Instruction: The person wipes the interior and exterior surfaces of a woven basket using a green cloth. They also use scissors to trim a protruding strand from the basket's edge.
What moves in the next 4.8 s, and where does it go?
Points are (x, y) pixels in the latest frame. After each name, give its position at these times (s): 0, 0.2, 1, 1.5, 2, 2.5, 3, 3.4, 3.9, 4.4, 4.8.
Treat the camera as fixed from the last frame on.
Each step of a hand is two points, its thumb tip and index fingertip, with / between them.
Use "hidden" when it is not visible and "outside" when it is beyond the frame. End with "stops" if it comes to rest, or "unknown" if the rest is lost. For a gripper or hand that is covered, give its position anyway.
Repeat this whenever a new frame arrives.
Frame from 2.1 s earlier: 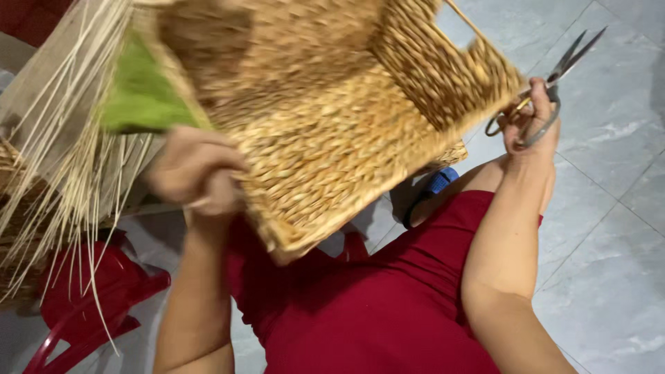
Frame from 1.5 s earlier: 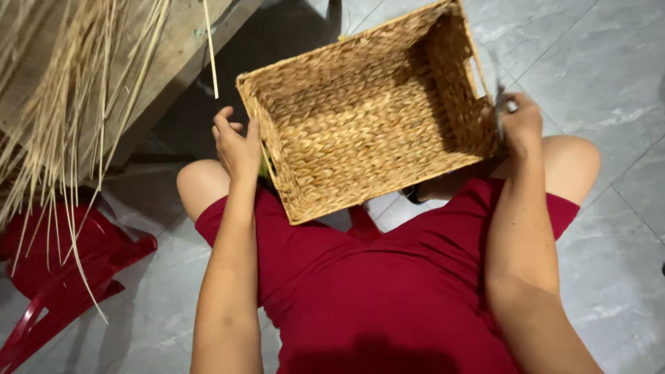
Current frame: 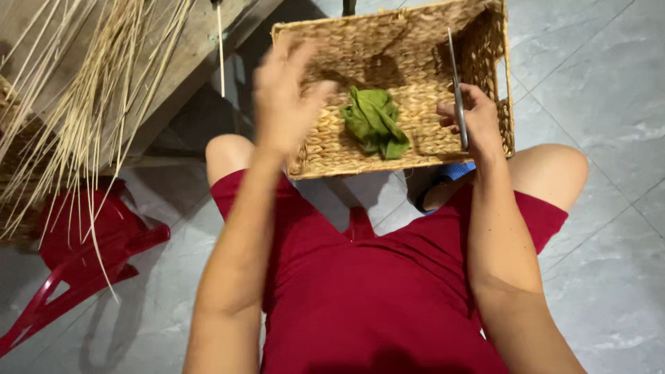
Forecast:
woven rectangular basket: (395, 91) (396, 90) (381, 129) (397, 117) (397, 113) (411, 108) (434, 129) (432, 130) (435, 134) (419, 135) (422, 140)
metal scissors: (457, 93) (456, 87) (448, 105) (516, 105) (552, 140) (559, 147) (636, 136) (637, 149) (642, 158) (628, 153) (633, 159)
left hand: (315, 84)/(301, 47) (184, 142)/(178, 130) (277, 136)/(278, 140) (264, 166)/(266, 174) (282, 138)/(268, 118) (315, 99)/(308, 71) (311, 3)/(312, 4) (337, 25)/(342, 22) (453, 150)/(461, 127) (427, 68)/(426, 73) (426, 68)/(435, 26)
right hand: (441, 105)/(452, 87) (439, 100)/(450, 81) (435, 114)/(437, 103) (492, 111)/(502, 100) (521, 146)/(542, 139) (542, 147)/(569, 135) (612, 131)/(645, 121) (599, 145)/(637, 142) (599, 153)/(644, 150) (589, 149)/(633, 145) (593, 154)/(638, 150)

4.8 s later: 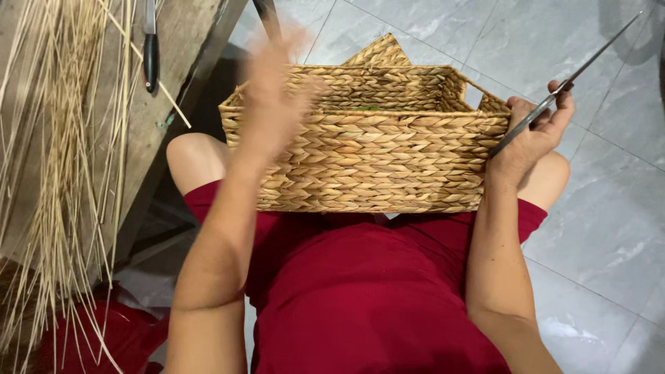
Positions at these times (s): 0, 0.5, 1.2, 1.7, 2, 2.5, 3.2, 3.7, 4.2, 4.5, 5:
woven rectangular basket: (366, 140) (362, 136) (368, 135) (365, 118) (365, 119) (372, 122) stops
green cloth: (366, 107) (366, 107) (366, 107) (366, 107) (366, 107) (366, 107) (366, 107) (366, 107) (366, 107) (366, 107) (363, 123)
metal scissors: (556, 93) (541, 121) (536, 140) (529, 142) (518, 130) (295, 111) (262, 104) (260, 95) (260, 57) (234, 4) (172, 48)
left hand: (328, 95)/(318, 55) (365, 116)/(359, 120) (238, 89)/(238, 85) (231, 117)/(231, 95) (249, 116)/(249, 105) (241, 92)/(237, 90) (239, 91)/(233, 88) (201, 52)/(201, 52) (301, 77)/(300, 78) (248, 21)/(259, 28) (179, 48)/(174, 50)
right hand: (521, 100)/(558, 84) (521, 111)/(563, 100) (533, 126)/(581, 117) (528, 132)/(572, 121) (522, 128)/(566, 111) (350, 142)/(346, 98) (298, 131)/(295, 97) (295, 117)/(290, 90) (301, 98)/(296, 46) (322, 63)/(319, 21) (401, 124)/(390, 109)

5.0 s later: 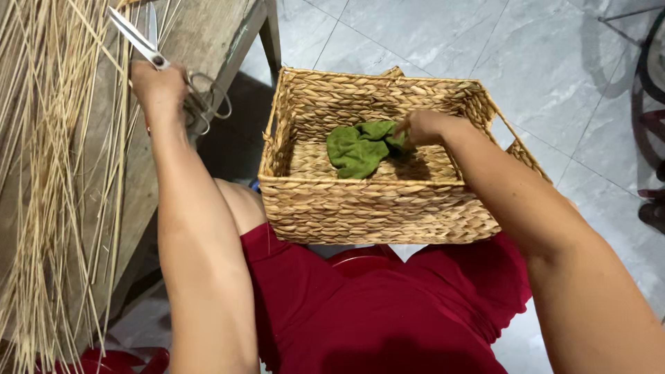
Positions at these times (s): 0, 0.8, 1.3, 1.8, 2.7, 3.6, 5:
green cloth: (366, 146) (388, 107) (550, 202) (384, 238) outside (365, 244) (367, 221)
metal scissors: (171, 71) (182, 79) (150, 86) stops
left hand: (177, 67)/(171, 69) (177, 56)/(157, 44) (440, 133)/(436, 77) (371, 155)/(363, 159) (266, 207)/(272, 185) (282, 284)/(258, 283) (338, 221)/(365, 195)
right hand: (405, 150)/(392, 134) (428, 67)/(424, 55) (636, 32)/(615, 2) (412, 178)/(421, 148) (536, 161)/(541, 133) (500, 273)/(495, 262) (442, 178)/(446, 159)

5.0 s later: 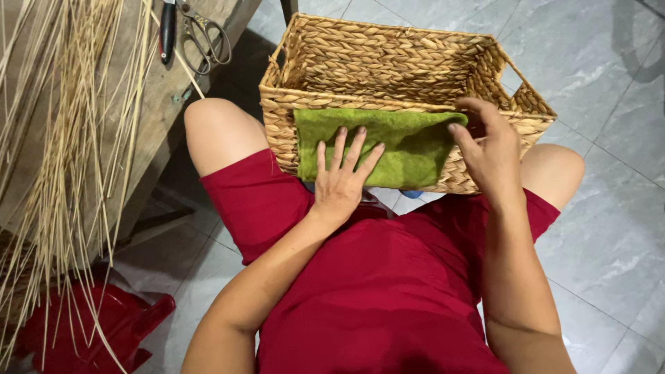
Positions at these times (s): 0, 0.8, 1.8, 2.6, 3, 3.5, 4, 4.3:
woven rectangular basket: (403, 104) (403, 104) (392, 129) (405, 129) (396, 126) (383, 126) (381, 121) (390, 124)
green cloth: (382, 146) (416, 164) (554, 127) (561, 128) (427, 114) (317, 105) (384, 92) (334, 108)
left hand: (351, 173)/(381, 144) (347, 170)/(343, 132) (262, 112)/(244, 84) (318, 58)/(316, 53) (257, 41)/(285, 66) (238, 27)/(294, 68) (245, 24)/(301, 69) (269, 29)/(304, 71)
right hand: (457, 125)/(462, 105) (436, 174)/(439, 150) (593, 136)/(576, 115) (586, 144)/(589, 125) (409, 142)/(447, 105) (321, 131)/(317, 92) (393, 127)/(372, 85) (341, 132)/(323, 92)

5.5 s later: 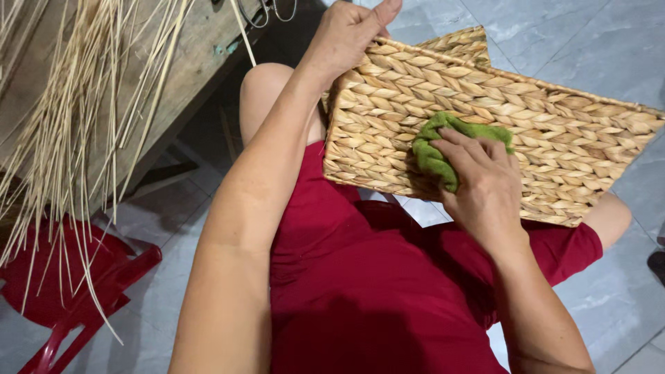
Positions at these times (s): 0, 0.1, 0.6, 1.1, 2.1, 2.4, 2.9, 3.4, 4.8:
woven rectangular basket: (483, 133) (482, 131) (480, 133) (481, 132) (473, 135) (469, 136) (455, 131) (458, 131) (444, 117)
green cloth: (447, 148) (428, 145) (439, 163) (376, 181) (509, 134) (475, 103) (585, 135) (619, 148) (596, 163)
left hand: (394, 4)/(385, 42) (394, 6)/(385, 44) (391, 11)/(377, 35) (384, 9)/(372, 39) (383, 11)/(365, 41) (383, 11)/(368, 35) (382, 11)/(369, 29) (388, 15)/(363, 39) (551, 93)/(516, 91)
right hand: (442, 183)/(436, 141) (423, 183)/(414, 141) (435, 195)/(429, 157) (387, 218)/(364, 182) (503, 161)/(527, 121) (460, 134)/(491, 92) (568, 148)/(612, 117) (593, 156)/(651, 127) (579, 173)/(622, 147)

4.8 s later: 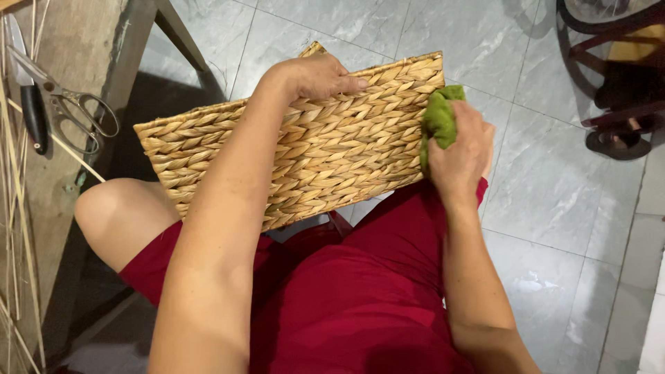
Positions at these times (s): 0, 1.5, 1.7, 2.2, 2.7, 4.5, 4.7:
woven rectangular basket: (301, 145) (305, 143) (301, 151) (301, 160) (298, 153) (296, 153) (290, 155)
green cloth: (439, 123) (344, 161) (370, 152) (293, 158) (360, 173) (331, 198) (336, 172)
left hand: (368, 85)/(351, 91) (361, 83)/(351, 94) (324, 73)/(309, 89) (290, 94)/(257, 118) (286, 92)/(272, 107) (281, 84)/(263, 104) (170, 71)/(166, 85)
right hand: (434, 137)/(448, 101) (353, 188)/(343, 153) (371, 178)/(365, 143) (309, 194)/(285, 156) (367, 193)/(361, 163) (342, 221)/(324, 192) (337, 197)/(330, 156)

